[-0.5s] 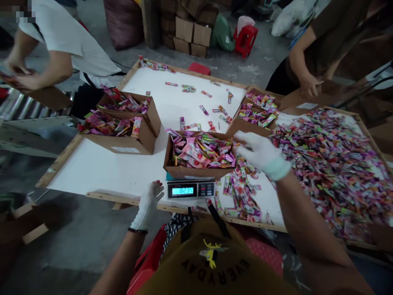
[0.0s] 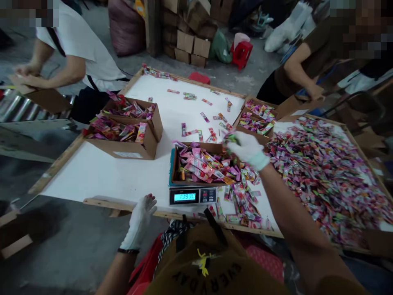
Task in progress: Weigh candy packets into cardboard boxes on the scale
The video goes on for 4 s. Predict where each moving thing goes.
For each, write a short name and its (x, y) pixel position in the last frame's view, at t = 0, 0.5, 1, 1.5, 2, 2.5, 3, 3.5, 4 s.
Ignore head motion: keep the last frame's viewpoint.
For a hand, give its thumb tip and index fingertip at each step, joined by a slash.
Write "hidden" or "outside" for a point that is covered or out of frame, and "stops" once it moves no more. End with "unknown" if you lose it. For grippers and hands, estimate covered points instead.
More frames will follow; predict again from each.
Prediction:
bunch of pink and orange candy packets: hidden hidden hidden hidden hidden (208, 159) (240, 152) (277, 153) (278, 157)
left hand: (146, 197)/(151, 196) (145, 174)/(149, 174) (148, 180)/(152, 179) (152, 183)/(155, 182) (144, 164)/(147, 164) (168, 152)/(172, 149) (159, 161)/(160, 160) (161, 157)/(161, 156) (164, 154)/(165, 153)
right hand: (228, 143)/(229, 143) (273, 167)/(276, 157) (221, 173)/(222, 157) (256, 158)/(252, 154) (278, 170)/(277, 160) (209, 164)/(209, 158) (241, 157)/(240, 151) (273, 160)/(275, 162) (276, 166)/(277, 166)

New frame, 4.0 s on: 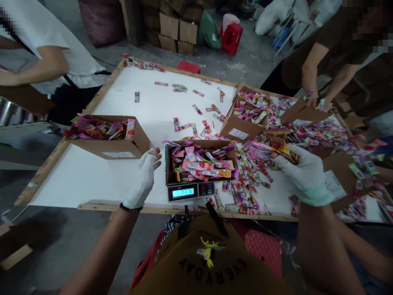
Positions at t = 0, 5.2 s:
left hand: (156, 153)/(157, 151) (145, 169)/(150, 170)
right hand: (272, 156)/(273, 155) (241, 170)/(240, 167)

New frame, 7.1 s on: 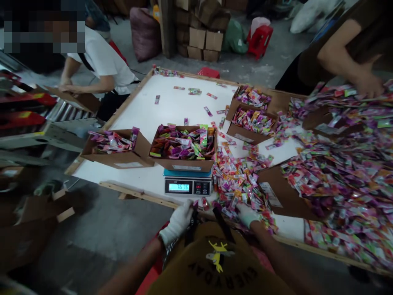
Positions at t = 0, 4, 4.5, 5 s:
cardboard box of candy: (290, 191) (308, 198) (226, 135) hidden
right hand: (230, 198)/(230, 194) (317, 230)/(312, 225) (230, 165)/(230, 159) (217, 146)/(224, 136)

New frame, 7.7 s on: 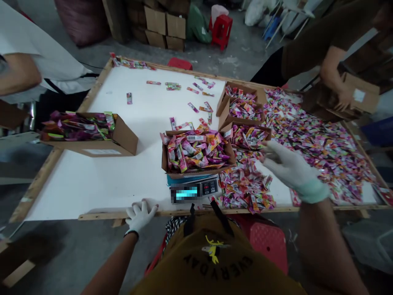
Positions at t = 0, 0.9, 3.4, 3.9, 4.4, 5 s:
cardboard box of candy: (247, 138) (247, 138) hidden (250, 131) (189, 153) (184, 156)
right hand: (258, 160)/(256, 146) (249, 148)/(247, 146) unknown

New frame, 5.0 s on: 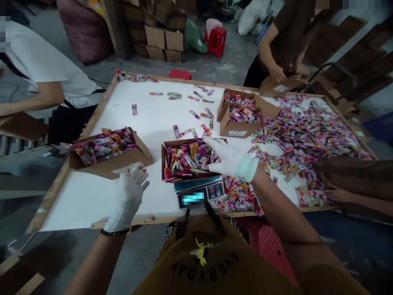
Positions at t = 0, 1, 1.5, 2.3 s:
left hand: (127, 169)/(141, 169) (146, 177)/(156, 177) (137, 185)/(145, 184) (147, 178)/(155, 178)
right hand: (209, 165)/(202, 141) (239, 157)/(235, 144) (209, 155)/(205, 155) (197, 162)/(198, 152)

